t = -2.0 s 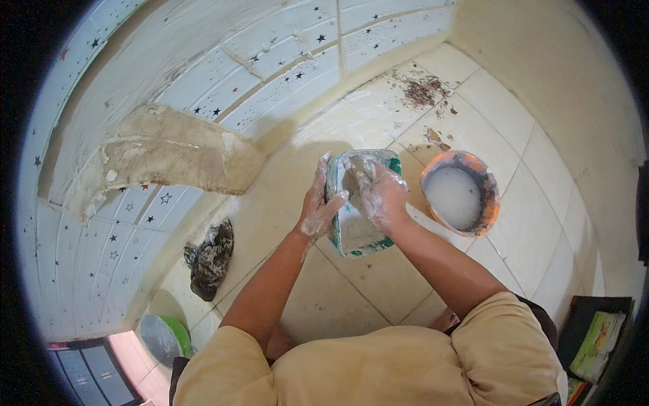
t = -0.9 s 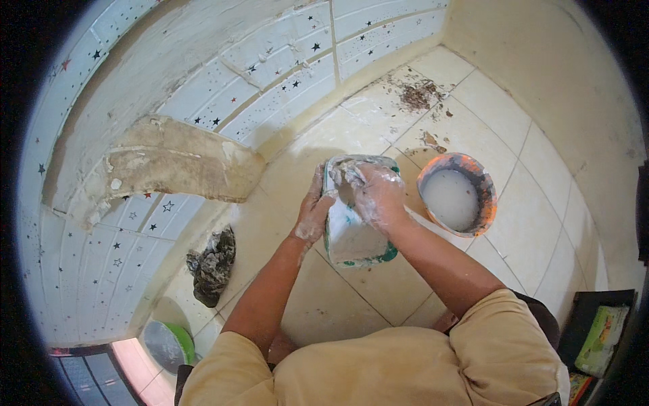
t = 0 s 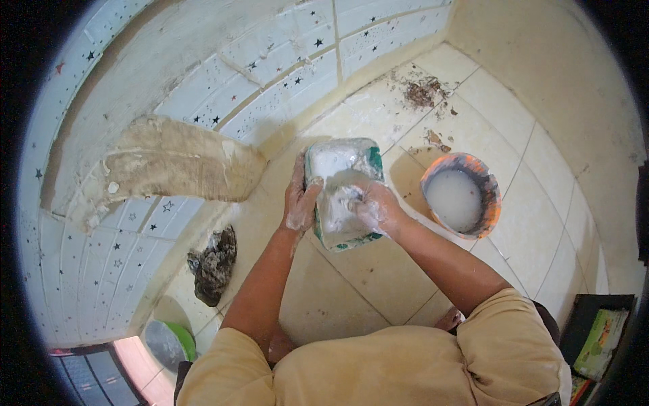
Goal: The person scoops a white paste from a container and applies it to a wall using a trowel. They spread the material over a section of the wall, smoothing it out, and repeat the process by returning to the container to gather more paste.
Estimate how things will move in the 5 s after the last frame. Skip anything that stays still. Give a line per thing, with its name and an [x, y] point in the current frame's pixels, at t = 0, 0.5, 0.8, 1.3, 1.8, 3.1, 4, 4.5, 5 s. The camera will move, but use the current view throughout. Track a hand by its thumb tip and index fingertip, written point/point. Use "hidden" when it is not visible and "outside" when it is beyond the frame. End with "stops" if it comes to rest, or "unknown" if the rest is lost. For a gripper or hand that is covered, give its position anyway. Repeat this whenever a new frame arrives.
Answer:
green rectangular paste container: [345, 193] [337, 184] [336, 189] [346, 201] [339, 204] [345, 220] [317, 220] [319, 215] [319, 215]
paste-covered trowel: [342, 199] [344, 201] [342, 208] [346, 213] [343, 191] [346, 203] [348, 190] [352, 154] [319, 170]
left hand: [319, 179]/[303, 152] [332, 184]/[297, 152] [326, 184]/[296, 156] [338, 201]/[315, 162] [331, 206]/[306, 175] [336, 218]/[313, 185] [296, 219]/[290, 215] [120, 156]/[140, 155] [36, 191]/[42, 193]
right hand: [350, 204]/[345, 190] [346, 213]/[349, 200] [339, 226]/[334, 206] [345, 210]/[339, 196] [342, 196]/[342, 176] [338, 203]/[333, 194] [371, 176]/[355, 178] [372, 147]/[359, 146] [336, 149]/[330, 150]

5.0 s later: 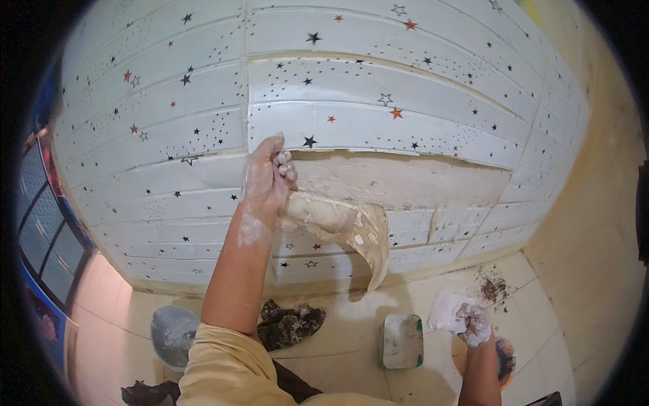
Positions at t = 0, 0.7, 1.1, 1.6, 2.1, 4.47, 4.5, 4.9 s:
paste-covered trowel: [449, 314] [423, 218] [362, 175] [312, 129] [290, 132] [329, 145] [310, 139] [331, 113]
star-patterned wallpaper panel: [383, 114] [382, 75] [379, 69] [381, 61] [377, 63] [379, 72] stops
left hand: [278, 133]/[282, 144] [299, 75]/[294, 47] [286, 56]/[262, 37] [280, 52]/[260, 54] [277, 54]/[257, 54] [262, 59]/[245, 60] stops
right hand: [467, 307]/[460, 306] [454, 219]/[434, 198] [387, 196]/[382, 165] [310, 174]/[302, 135] [301, 166]/[286, 138] [350, 146]/[357, 142] [335, 144]/[346, 141] [354, 123]/[364, 119]

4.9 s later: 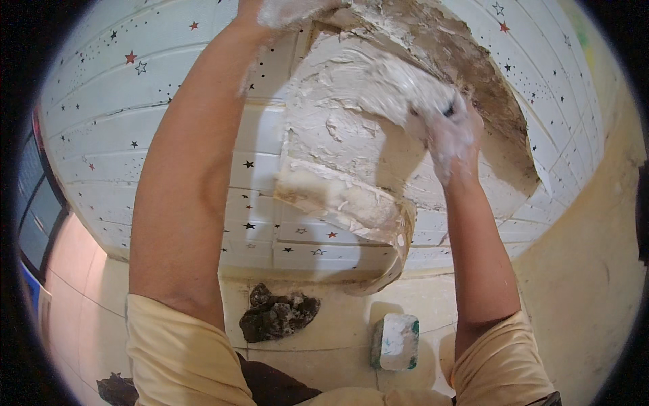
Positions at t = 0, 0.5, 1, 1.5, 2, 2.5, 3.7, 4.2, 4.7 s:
paste-covered trowel: [398, 89] [346, 85] [419, 118] [411, 92] [445, 131] [368, 101] [322, 134] [332, 158] [344, 109]
right hand: [424, 108]/[433, 107] [377, 103]/[393, 99] [443, 137]/[448, 128] [428, 110]/[443, 105] [471, 149]/[473, 131] [381, 152]/[369, 133] [354, 138]/[361, 118] [374, 158]/[365, 143] [381, 116]/[376, 88]

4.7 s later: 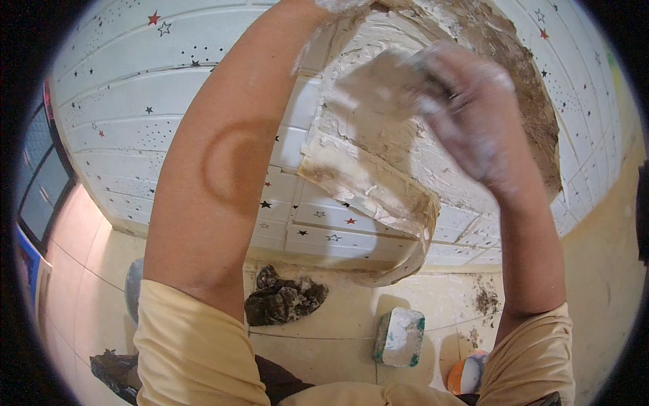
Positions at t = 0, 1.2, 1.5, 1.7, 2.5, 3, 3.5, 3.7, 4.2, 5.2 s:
paste-covered trowel: [383, 85] [384, 62] [407, 83] [456, 102] [367, 114] [405, 163] [515, 160] [510, 163] [438, 160] [491, 141]
star-patterned wallpaper panel: [507, 56] [508, 67] [508, 70] [508, 65] [507, 69] [507, 68] [518, 78] [514, 79] [521, 89] [518, 79]
right hand: [422, 98]/[420, 68] [407, 82]/[418, 82] [430, 111]/[446, 104] [471, 120]/[471, 113] [378, 158]/[375, 144] [440, 173]/[443, 159] [521, 167]/[520, 167] [515, 182]/[518, 177] [454, 173]/[464, 161] [506, 151]/[505, 149]

